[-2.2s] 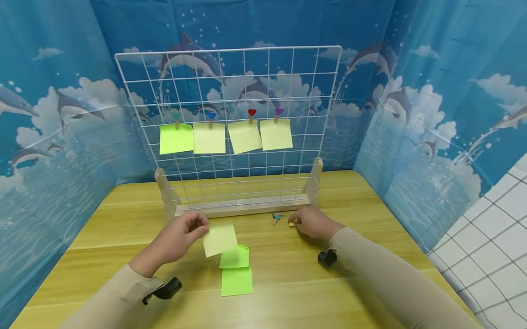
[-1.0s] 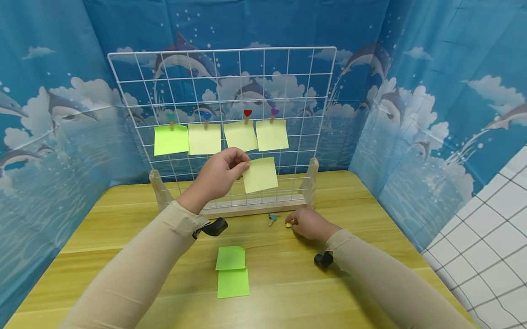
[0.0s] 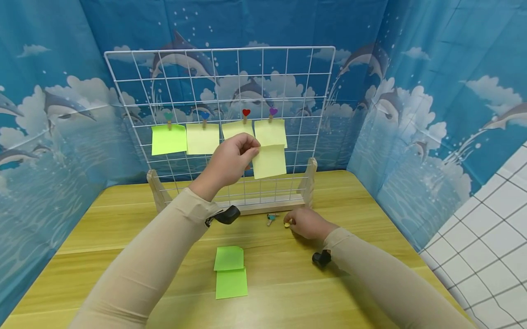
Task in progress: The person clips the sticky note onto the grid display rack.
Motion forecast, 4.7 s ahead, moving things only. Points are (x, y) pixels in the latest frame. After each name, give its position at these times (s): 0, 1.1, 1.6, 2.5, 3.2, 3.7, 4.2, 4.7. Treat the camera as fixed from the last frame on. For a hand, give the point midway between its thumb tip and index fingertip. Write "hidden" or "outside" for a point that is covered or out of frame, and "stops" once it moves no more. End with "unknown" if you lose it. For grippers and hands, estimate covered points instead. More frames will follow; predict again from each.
pale yellow sticky note: (269, 162) (288, 149) (295, 143) (301, 136) stops
yellow heart clothespin: (287, 225) (301, 217) (315, 188) (321, 149) (318, 118) (313, 115) stops
left hand: (267, 150) (289, 137) (295, 130) (301, 119) stops
right hand: (295, 225) (309, 220) (320, 192) (332, 148) (329, 116) (326, 113) (324, 112) (322, 111)

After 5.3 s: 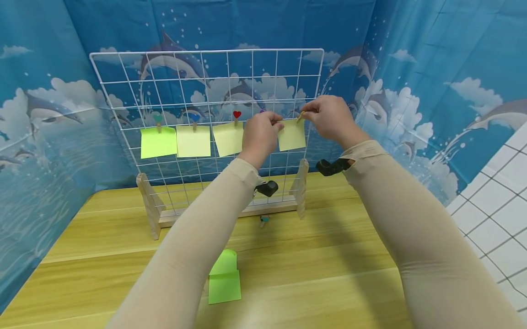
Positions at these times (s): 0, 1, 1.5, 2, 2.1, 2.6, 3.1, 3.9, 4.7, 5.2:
left hand: (292, 122) (292, 122) (293, 120) (286, 123) (285, 125) (279, 138) (264, 158) (243, 181) (233, 205) (228, 215)
right hand: (309, 113) (308, 110) (309, 110) (308, 110) (308, 110) (301, 122) (290, 141) (274, 168) (268, 195) (266, 205)

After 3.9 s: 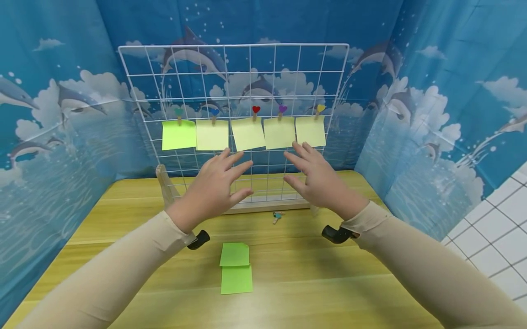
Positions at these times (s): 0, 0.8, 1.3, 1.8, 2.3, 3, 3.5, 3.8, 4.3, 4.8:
left hand: (261, 177) (249, 201) (244, 210) (240, 222) (237, 229) (238, 239) (236, 249) stops
right hand: (292, 165) (284, 192) (282, 202) (280, 207) (281, 211) (282, 216) (283, 219) (285, 224) stops

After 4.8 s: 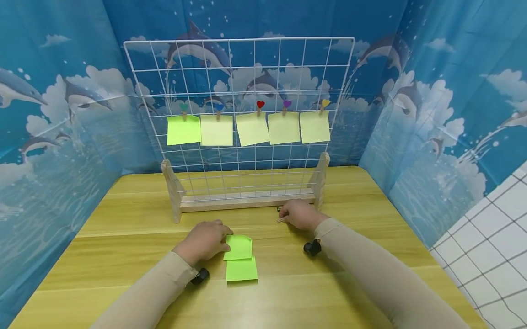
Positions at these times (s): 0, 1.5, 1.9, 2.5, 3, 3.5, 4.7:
bright green sticky note: (238, 248) (238, 246) (241, 230) (235, 210) (232, 190) (228, 178) (228, 175)
left hand: (239, 242) (235, 236) (234, 224) (234, 198) (230, 179) (225, 163) (226, 163)

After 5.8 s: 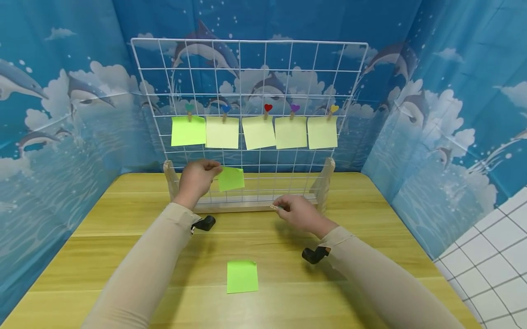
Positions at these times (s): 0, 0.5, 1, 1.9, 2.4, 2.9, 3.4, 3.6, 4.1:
teal-green heart clothespin: (275, 207) (271, 195) (263, 184) (242, 173) (239, 169) (237, 166) stops
right hand: (282, 209) (276, 197) (267, 183) (250, 168) stops

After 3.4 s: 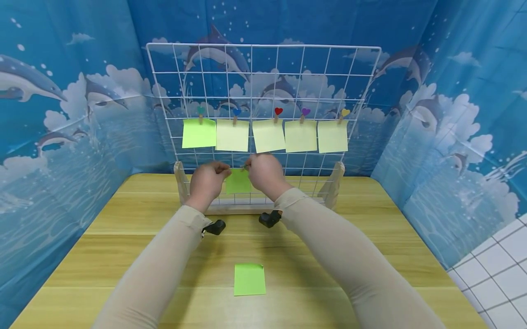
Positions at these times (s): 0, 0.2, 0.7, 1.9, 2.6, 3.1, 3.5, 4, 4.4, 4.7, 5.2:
left hand: (239, 169) (238, 169) (239, 169) (238, 169) (239, 169) (239, 169) (239, 169) (237, 170) (235, 172) (233, 176) (232, 183)
right hand: (255, 169) (255, 169) (256, 170) (252, 167) (251, 166) (250, 166) (251, 165) (259, 169) (269, 173) (276, 176) (280, 183)

